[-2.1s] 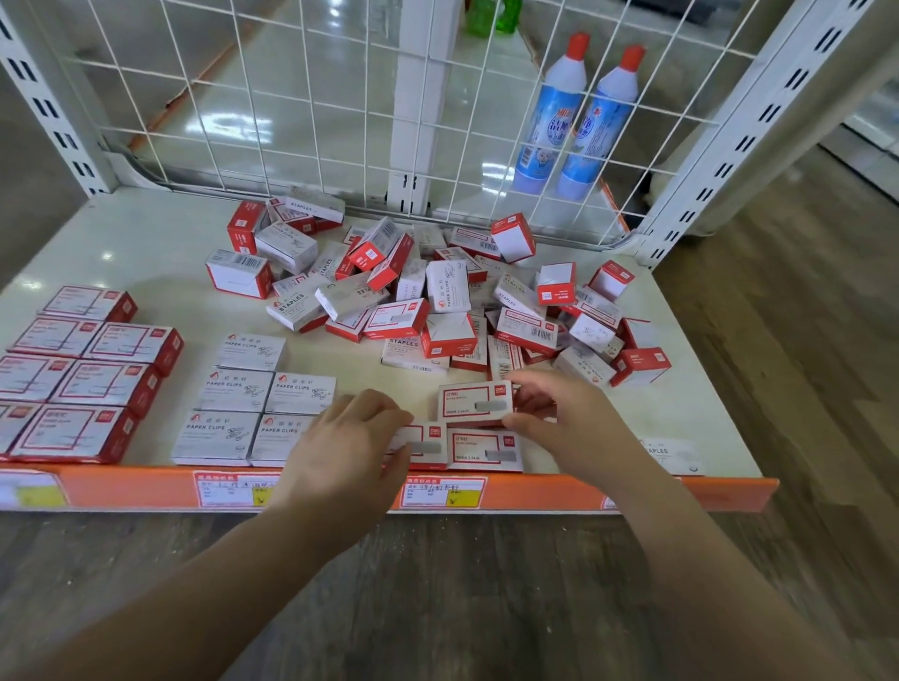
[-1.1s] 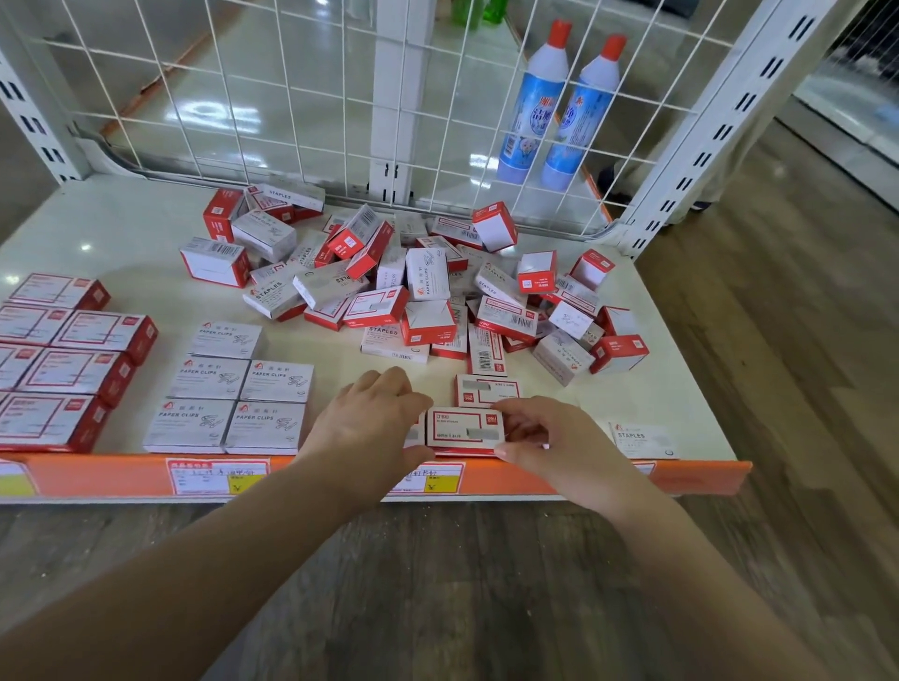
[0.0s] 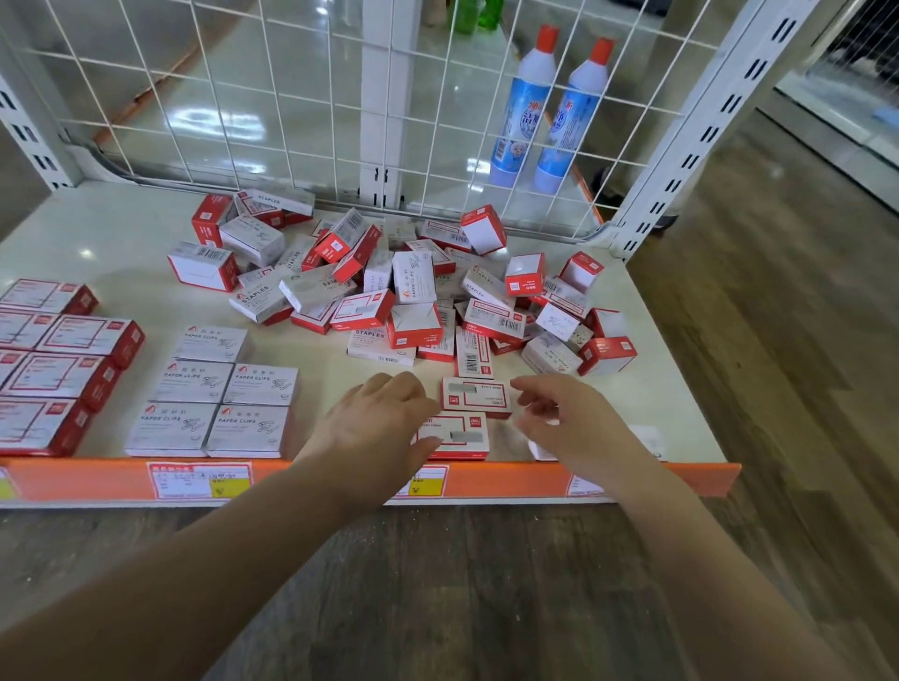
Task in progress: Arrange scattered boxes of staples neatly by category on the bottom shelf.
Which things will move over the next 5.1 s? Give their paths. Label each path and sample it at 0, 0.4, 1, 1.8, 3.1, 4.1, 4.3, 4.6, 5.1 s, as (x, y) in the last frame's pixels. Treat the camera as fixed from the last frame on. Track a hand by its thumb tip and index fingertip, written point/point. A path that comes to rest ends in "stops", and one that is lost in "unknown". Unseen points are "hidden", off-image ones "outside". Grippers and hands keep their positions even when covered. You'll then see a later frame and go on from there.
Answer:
red and white staple box: (476, 396) (477, 395) (485, 375) (476, 414) (453, 378) (439, 380) (432, 368) (405, 372) (396, 382)
left hand: (454, 420)/(458, 377) (459, 417)/(456, 394) (427, 373)/(425, 358) (437, 387)/(451, 401) (416, 371)/(429, 378) (393, 383)/(389, 352) (369, 401)/(367, 376) (364, 425)/(362, 415) (362, 450)/(359, 430)
right hand: (512, 412)/(500, 375) (496, 408)/(486, 377) (503, 392)/(498, 358) (481, 371)/(456, 348) (476, 393)/(485, 339) (455, 403)/(472, 368) (454, 391)/(461, 351) (426, 388)/(432, 353) (427, 369)/(425, 350)

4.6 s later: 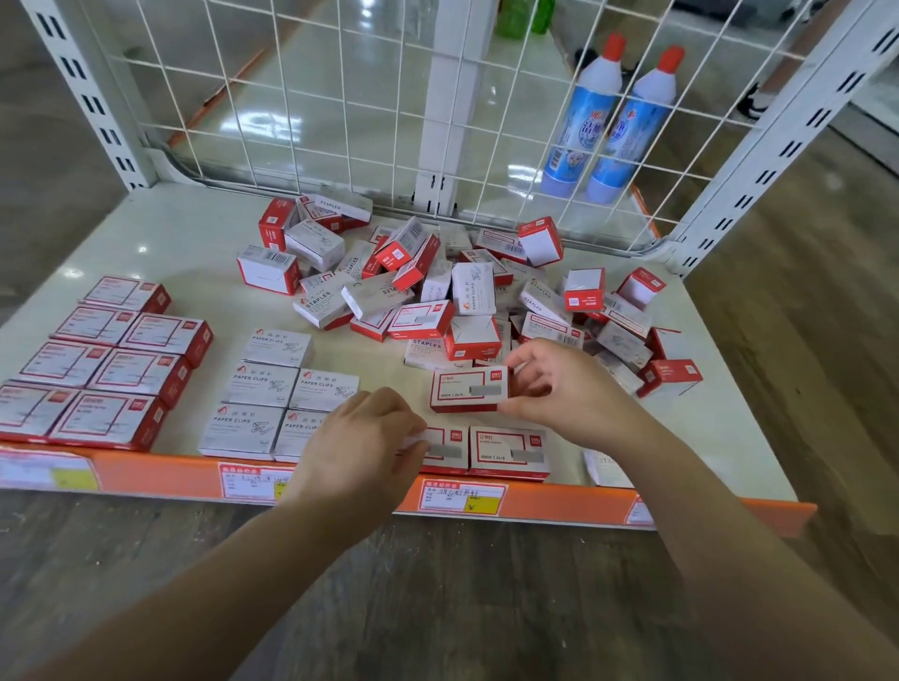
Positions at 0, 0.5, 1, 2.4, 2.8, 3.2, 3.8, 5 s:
red and white staple box: (469, 388) (449, 390) (437, 391) (415, 400) (412, 401) (414, 402) (448, 408) (448, 408)
red and white staple box: (528, 358) (528, 358) (528, 358) (528, 358) (528, 358) (528, 358) (529, 359) (540, 377)
left hand: (424, 438)/(421, 428) (420, 463)/(418, 442) (416, 416)/(412, 396) (415, 412)/(415, 390) (415, 409)/(413, 386) (411, 414)/(411, 389) (459, 414)/(459, 383) (495, 426)/(498, 392)
right hand: (487, 404)/(494, 368) (486, 384)/(483, 364) (452, 388)/(452, 370) (432, 388)/(423, 386) (431, 385)/(420, 382) (433, 383)/(421, 385) (506, 375)/(488, 364) (547, 384)/(554, 379)

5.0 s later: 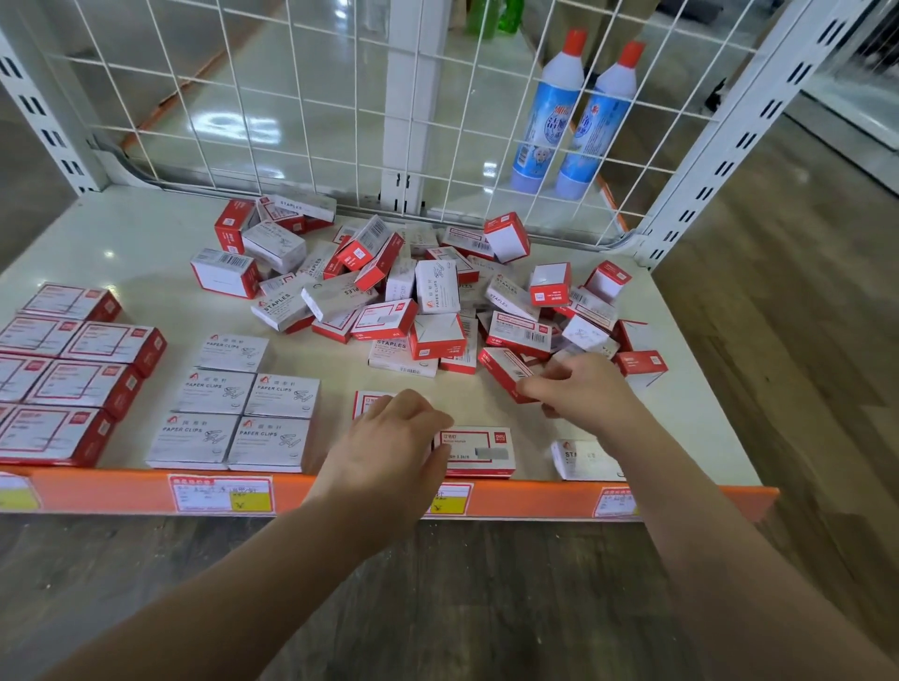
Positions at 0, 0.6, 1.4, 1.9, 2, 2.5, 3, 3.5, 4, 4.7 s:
red and white staple box: (508, 374) (457, 390) (453, 413) (455, 396) (449, 400) (455, 404) (470, 387) (464, 382) (493, 377) (486, 396)
left hand: (457, 425)/(461, 390) (416, 373)/(422, 367) (416, 392)/(427, 393) (402, 369)/(415, 402) (402, 387)/(411, 407) (411, 386)/(418, 372) (432, 398)/(436, 382) (423, 394)/(422, 369) (436, 418)/(436, 387) (455, 435)/(455, 396)
right hand: (513, 380)/(521, 375) (469, 408)/(468, 364) (484, 410)/(475, 405) (479, 394)/(475, 380) (477, 400)/(474, 385) (482, 387)/(466, 372) (501, 380)/(495, 350) (489, 397)/(488, 358) (516, 391)/(505, 353) (503, 375)/(491, 365)

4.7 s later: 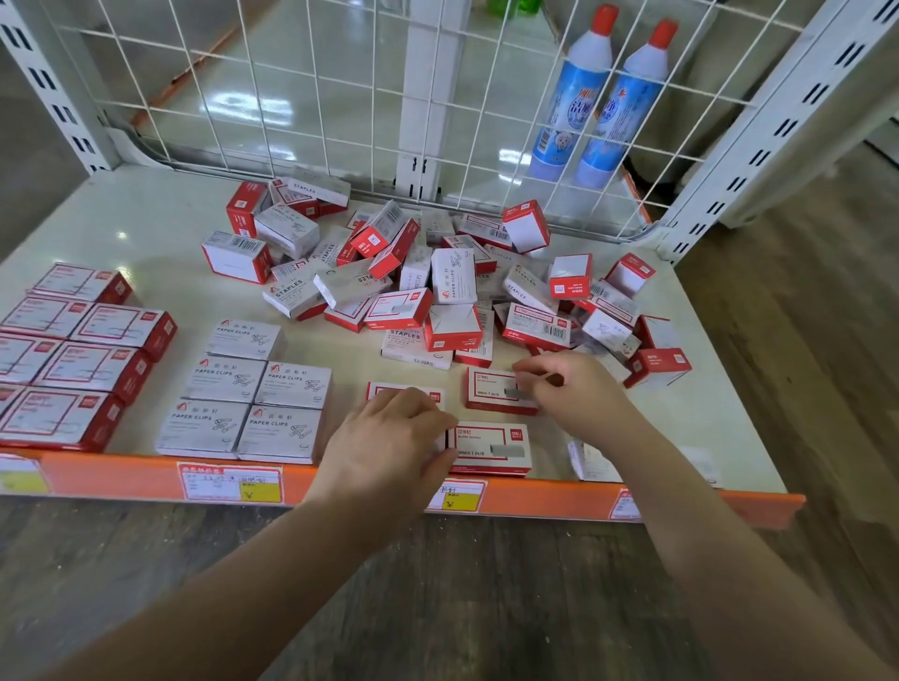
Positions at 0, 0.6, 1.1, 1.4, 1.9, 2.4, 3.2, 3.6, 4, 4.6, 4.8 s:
red and white staple box: (501, 390) (481, 397) (481, 406) stops
left hand: (470, 432)/(471, 391) (469, 431)/(468, 395) (415, 389)/(407, 357) (420, 390)/(401, 366) (427, 385)/(409, 367) (429, 388)/(408, 364) (424, 392)/(405, 369) (425, 393)/(405, 369) (426, 392)/(408, 369) (455, 418)/(455, 376) (463, 445)/(460, 383)
right hand: (519, 369)/(507, 358) (474, 372)/(460, 365) (467, 383)/(459, 379) (460, 397)/(467, 373) (457, 416)/(460, 376) (456, 420)/(459, 377) (459, 423)/(458, 376) (455, 422)/(457, 376) (456, 422)/(457, 377) (468, 460)/(462, 410) (468, 459)/(464, 409)

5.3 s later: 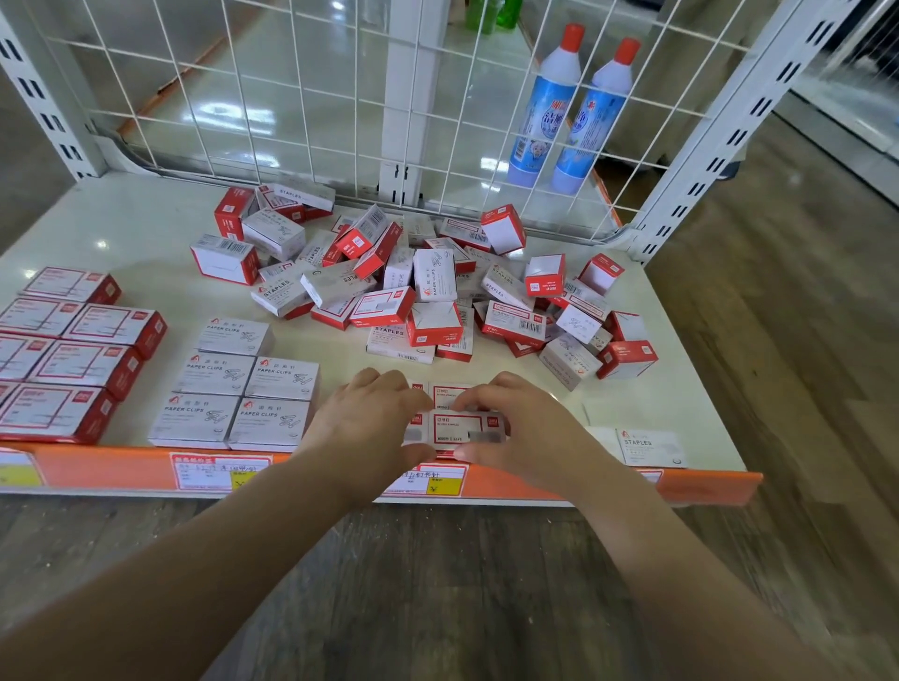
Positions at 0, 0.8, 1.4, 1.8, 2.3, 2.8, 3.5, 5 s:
red and white staple box: (382, 306) (382, 306) (382, 306) (382, 303) (384, 292) (369, 325) (399, 335) (441, 363)
left hand: (449, 432)/(446, 381) (416, 378)/(415, 362) (388, 353)/(396, 335) (357, 336)/(371, 324) (333, 333)/(347, 321) (336, 314)/(349, 326) (361, 337)/(372, 318) (363, 347)/(375, 320)
right hand: (449, 442)/(441, 398) (479, 366)/(474, 353) (437, 328)/(448, 296) (390, 315)/(406, 279) (389, 304)/(404, 284) (393, 343)/(393, 301) (415, 356)/(423, 323) (462, 371)/(457, 346)

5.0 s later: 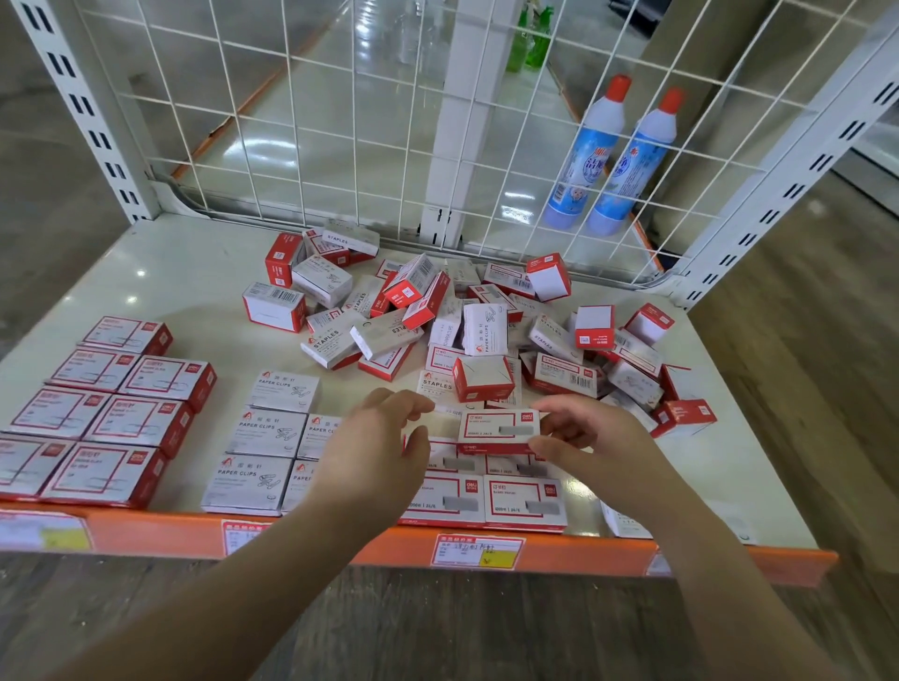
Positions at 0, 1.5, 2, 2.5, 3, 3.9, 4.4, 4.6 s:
red and white staple box: (500, 428) (457, 413) (448, 419) stops
small red box with white panel: (483, 378) (483, 378) (483, 378) (483, 378) (483, 378) (463, 366) (473, 374) (469, 393)
left hand: (419, 409)/(429, 378) (413, 396)/(426, 370) (426, 404)/(437, 378) (435, 411)/(438, 376) (431, 409)/(437, 375) (442, 420)/(445, 409) (425, 403)/(432, 376) (422, 375)/(424, 352)
right hand: (520, 436)/(516, 411) (479, 418)/(474, 383) (482, 411)/(462, 393) (476, 413)/(458, 391) (480, 410)/(464, 393) (476, 378)/(484, 348) (482, 390)/(489, 367) (476, 409)/(485, 374)

